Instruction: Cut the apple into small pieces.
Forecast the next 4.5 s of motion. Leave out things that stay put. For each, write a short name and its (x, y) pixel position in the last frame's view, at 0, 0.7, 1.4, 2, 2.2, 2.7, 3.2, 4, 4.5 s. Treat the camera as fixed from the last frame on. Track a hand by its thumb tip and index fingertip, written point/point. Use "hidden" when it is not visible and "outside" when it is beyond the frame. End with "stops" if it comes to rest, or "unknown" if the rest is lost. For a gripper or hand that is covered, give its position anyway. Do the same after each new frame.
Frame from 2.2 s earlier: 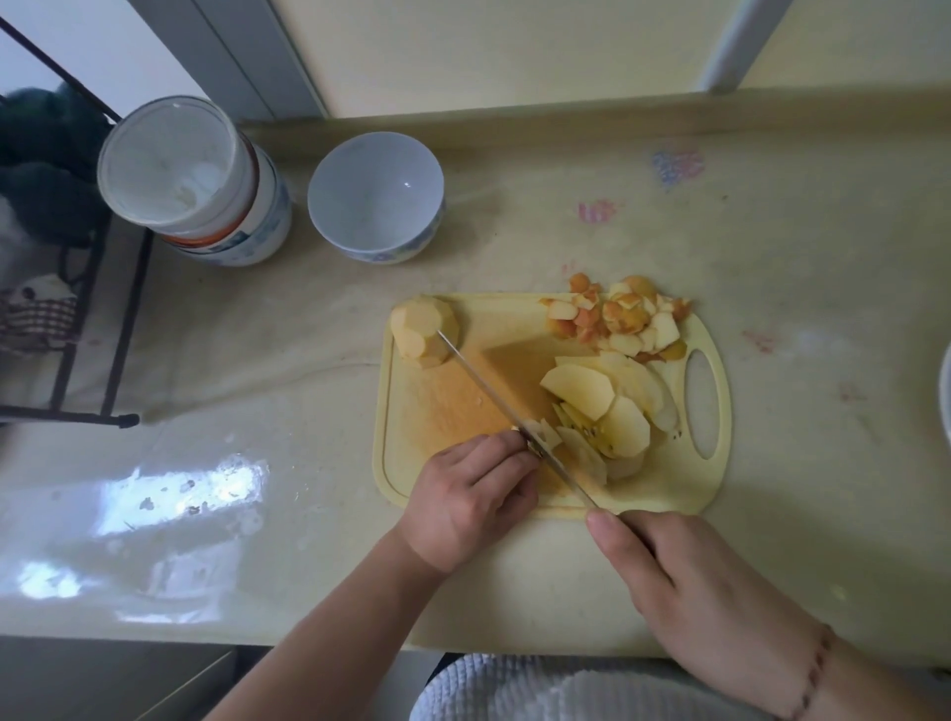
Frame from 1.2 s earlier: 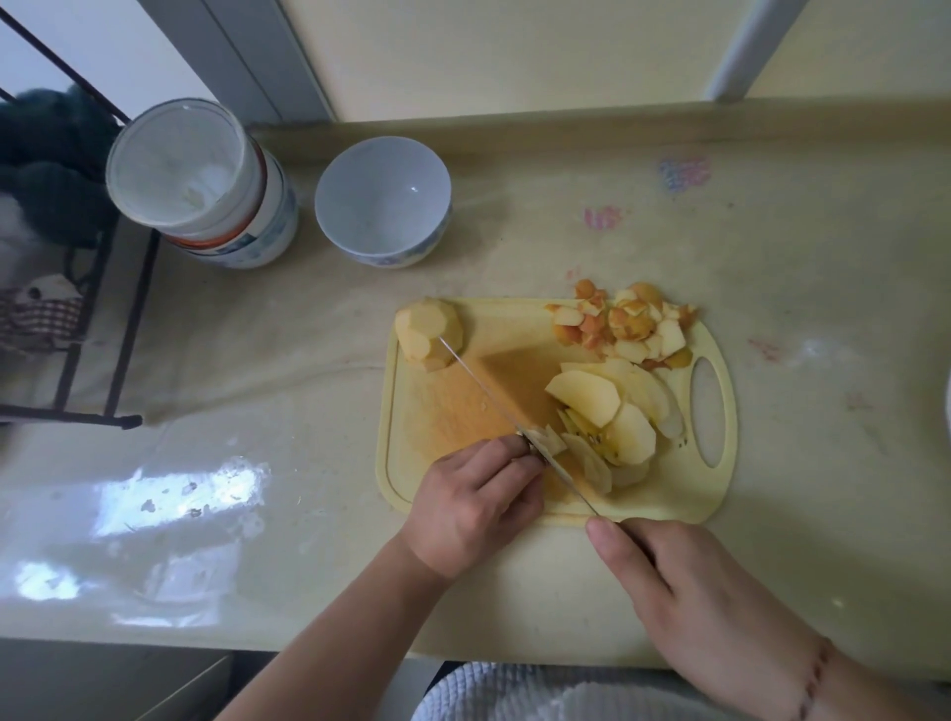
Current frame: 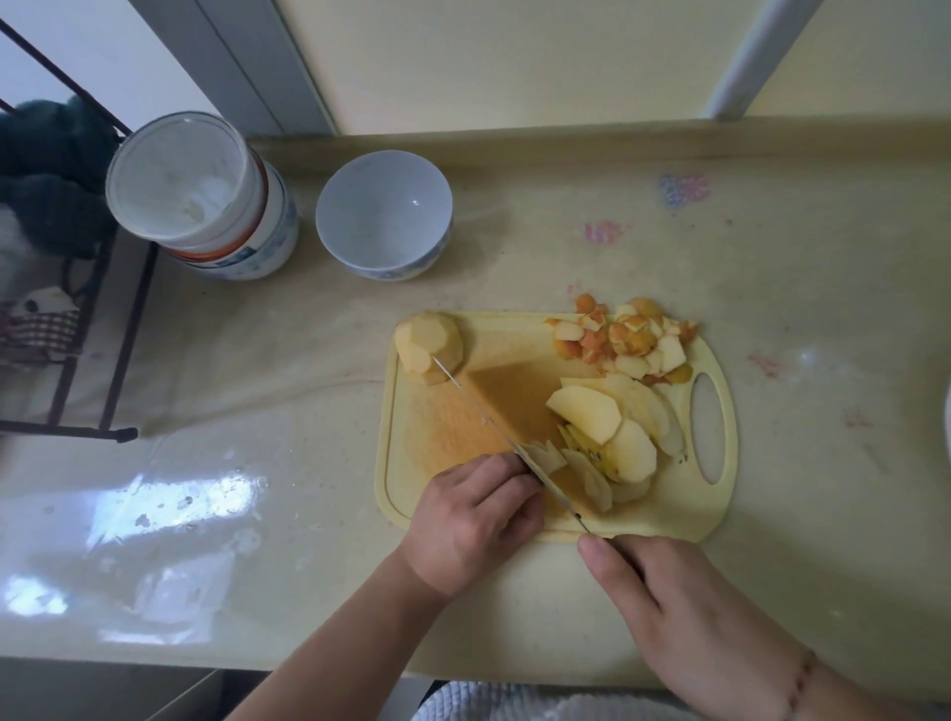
cleaver with dark handle: (523, 456) (530, 465) (522, 469) (515, 471) (521, 469) (524, 471) (522, 473) (509, 474) (511, 488)
small peeled apple piece: (526, 464) (524, 459) (520, 466) (517, 467) (519, 469) (515, 463) (516, 467) (508, 471) (509, 480)
left hand: (534, 477)/(531, 478) (530, 477)/(525, 488) (526, 482)/(524, 488) (529, 489)/(525, 487) (532, 487)/(526, 486) (525, 482)/(523, 487) (524, 485)/(522, 490) (524, 488)/(525, 490) (523, 493)/(520, 493)
right hand: (590, 536)/(634, 594) (598, 551)/(647, 610) (597, 554)/(625, 607) (592, 558)/(631, 613) (599, 557)/(626, 603) (599, 554)/(638, 607) (594, 561)/(647, 617) (577, 558)/(615, 609) (580, 577)/(640, 634)

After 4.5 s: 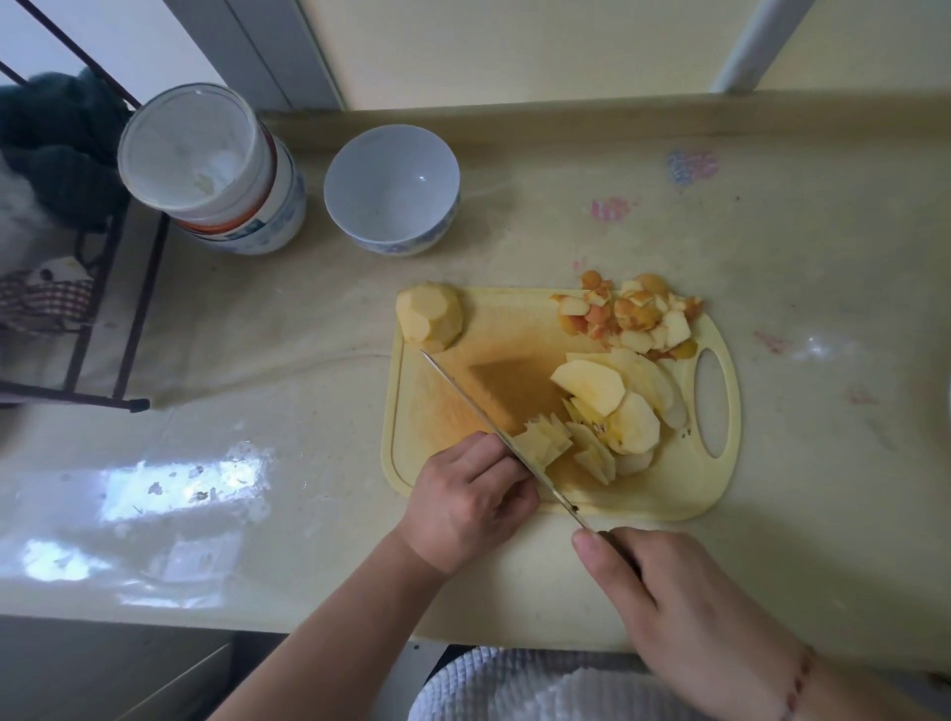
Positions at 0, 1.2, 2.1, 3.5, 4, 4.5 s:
cleaver with dark handle: (516, 453) (509, 452) (494, 448) (500, 445) (542, 423) (594, 481)
small peeled apple piece: (514, 452) (508, 452) (497, 457) (502, 459) (486, 530) hidden
left hand: (527, 465)/(524, 465) (526, 468)/(525, 466) (520, 473)/(517, 467) (514, 470)/(510, 479) (522, 493)/(498, 488) (587, 464)/(540, 471)
right hand: (583, 536)/(641, 594) (573, 529)/(620, 584) (556, 526)/(600, 580) (565, 517)/(618, 571) (610, 503)/(652, 545) (603, 543)/(645, 502)

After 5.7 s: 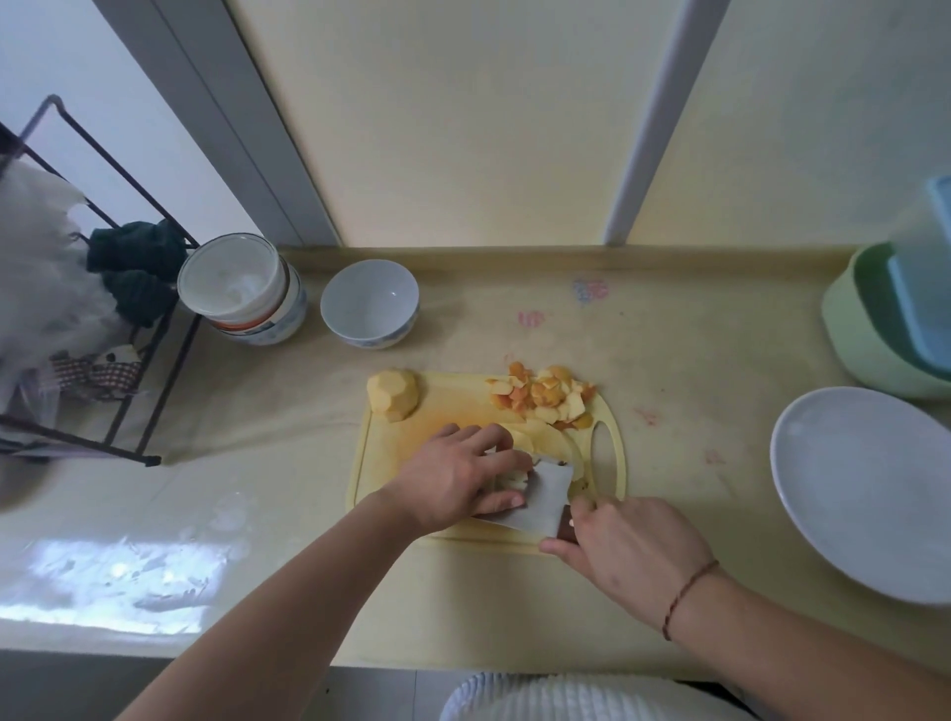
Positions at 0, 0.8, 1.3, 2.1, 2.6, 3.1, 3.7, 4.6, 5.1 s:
cleaver with dark handle: (528, 505) (506, 527) (618, 536) (645, 494) (633, 484) (637, 484) (633, 483) (639, 482) (637, 475)
pile of thin apple slices: (541, 449) (541, 449) (519, 466) (507, 444) (477, 437) (467, 429) (453, 404) (443, 413) (443, 413)
left hand: (525, 492)/(523, 461) (526, 466)/(536, 449) (477, 442)/(487, 423) (529, 497)/(536, 470) (538, 484)/(561, 456) (519, 470)/(536, 456) (496, 435)/(495, 429) (536, 468)/(573, 424) (530, 463)/(547, 449)
right hand: (537, 536)/(577, 512) (543, 561)/(584, 520) (689, 596)/(702, 593) (670, 579)/(685, 619) (659, 570)/(675, 613) (659, 571)/(671, 613) (657, 571)/(661, 604) (666, 576)/(673, 616) (665, 573)/(667, 603)

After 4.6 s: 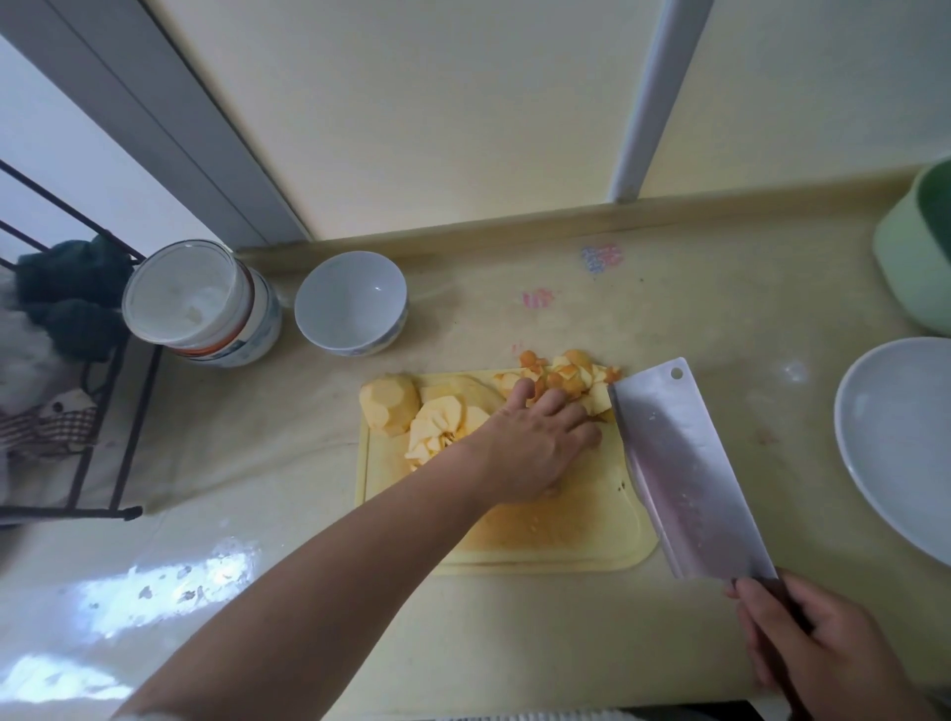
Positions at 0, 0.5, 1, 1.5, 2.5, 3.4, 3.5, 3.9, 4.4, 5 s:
cleaver with dark handle: (689, 482) (685, 473) (671, 470) (651, 460) (496, 468) (474, 435) (472, 432) (475, 419) (498, 433) (614, 463)
peeled apple chunk: (389, 403) (389, 403) (389, 403) (379, 398) (346, 464) (372, 479) (372, 479) (372, 484) (396, 506) (489, 499)
pile of thin apple slices: (450, 421) (450, 421) (453, 426) (480, 426) (459, 417) (460, 395) (458, 392) (459, 381) (476, 395) (478, 415)
left hand: (564, 473)/(601, 418) (557, 469)/(575, 450) (540, 486)/(550, 481) (469, 395)/(476, 372) (355, 492)/(346, 442) (404, 523)/(381, 441) (404, 523)/(379, 440) (404, 527)/(380, 447) (430, 556)/(401, 480) (522, 497)/(478, 458)
right hand: (737, 593)/(752, 643) (733, 589)/(742, 627) (721, 583)/(727, 613) (700, 569)/(700, 601) (579, 475)/(579, 455) (537, 432)/(557, 422) (534, 427)/(550, 417) (537, 416)/(559, 408) (565, 426)/(583, 419) (712, 517)/(708, 514)

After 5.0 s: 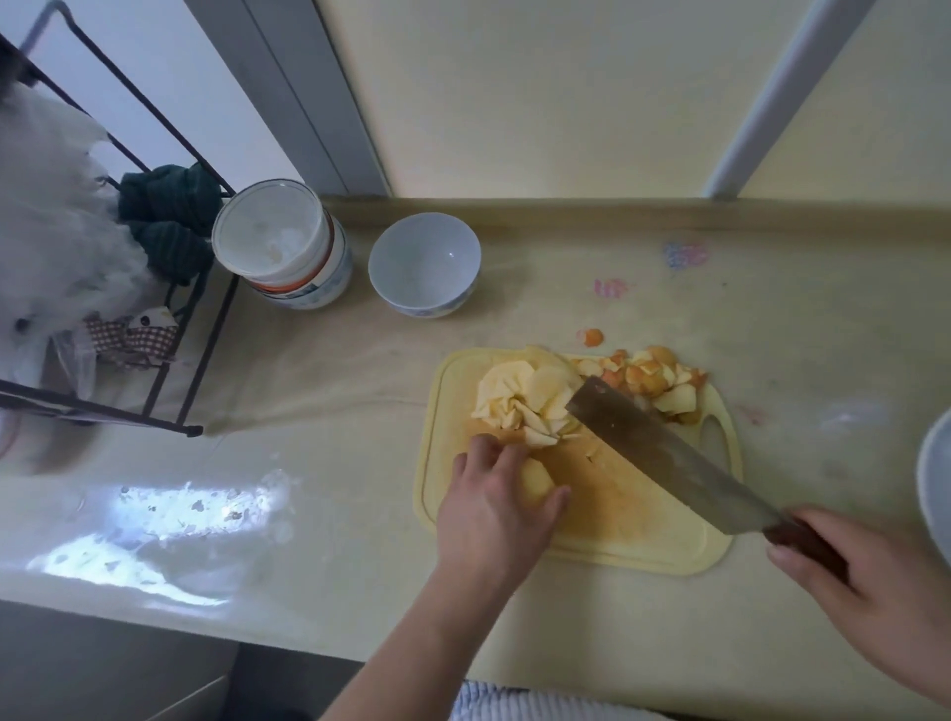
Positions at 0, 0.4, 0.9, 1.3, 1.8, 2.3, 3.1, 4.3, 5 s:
cleaver with dark handle: (676, 467) (671, 520) (678, 524) (648, 549) (639, 540) (631, 526) (638, 532) (635, 524) (630, 519)
peeled apple chunk: (530, 480) (536, 503) (614, 525) (584, 519) (549, 511) stops
left hand: (570, 483)/(529, 437) (551, 547)/(528, 474) (637, 559)/(635, 506) (589, 547)/(598, 516) (589, 537)/(594, 517) stops
right hand: (781, 539)/(771, 537) (761, 602)/(769, 587) (755, 609)/(797, 647) (760, 650)/(770, 677) (741, 623)/(798, 672) (718, 592)/(765, 653) (730, 598)/(786, 655) (722, 583)/(776, 643) (721, 586)/(778, 644)

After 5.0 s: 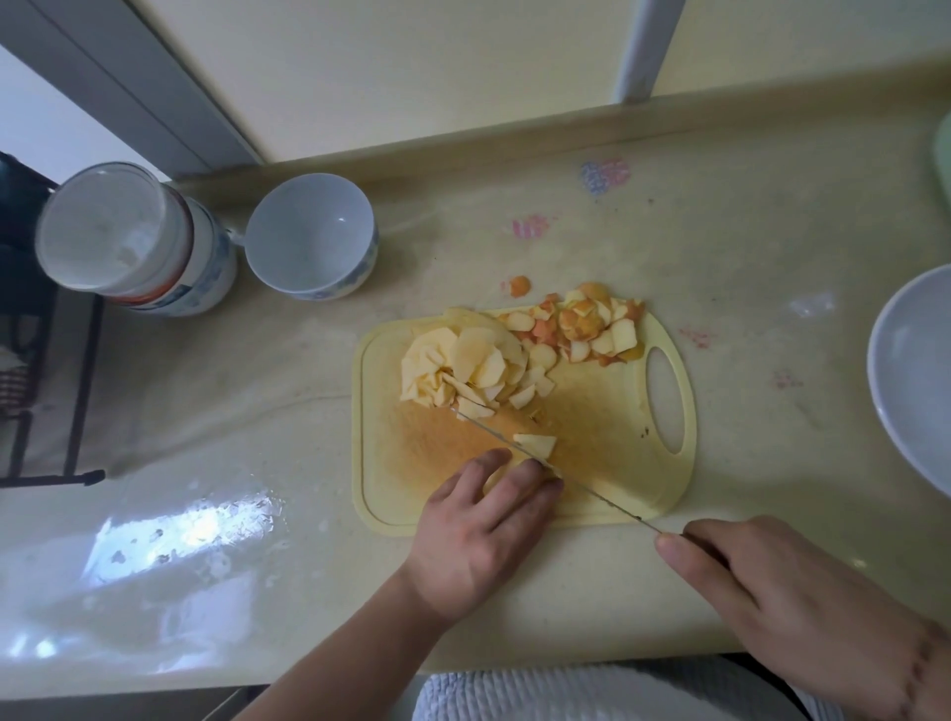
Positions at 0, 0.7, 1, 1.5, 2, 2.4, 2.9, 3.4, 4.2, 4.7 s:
cleaver with dark handle: (574, 482) (580, 470) (572, 478) (575, 479) (567, 474) (566, 473) (569, 462) (572, 470) (561, 470) (569, 471)
right hand: (670, 542)/(741, 581) (657, 516)/(724, 564) (674, 533)/(746, 578) (674, 529)/(754, 565) (659, 523)/(729, 563) (661, 518)/(732, 559) (664, 504)/(734, 546) (667, 517)/(743, 547) (649, 514)/(724, 551) (669, 517)/(741, 556)

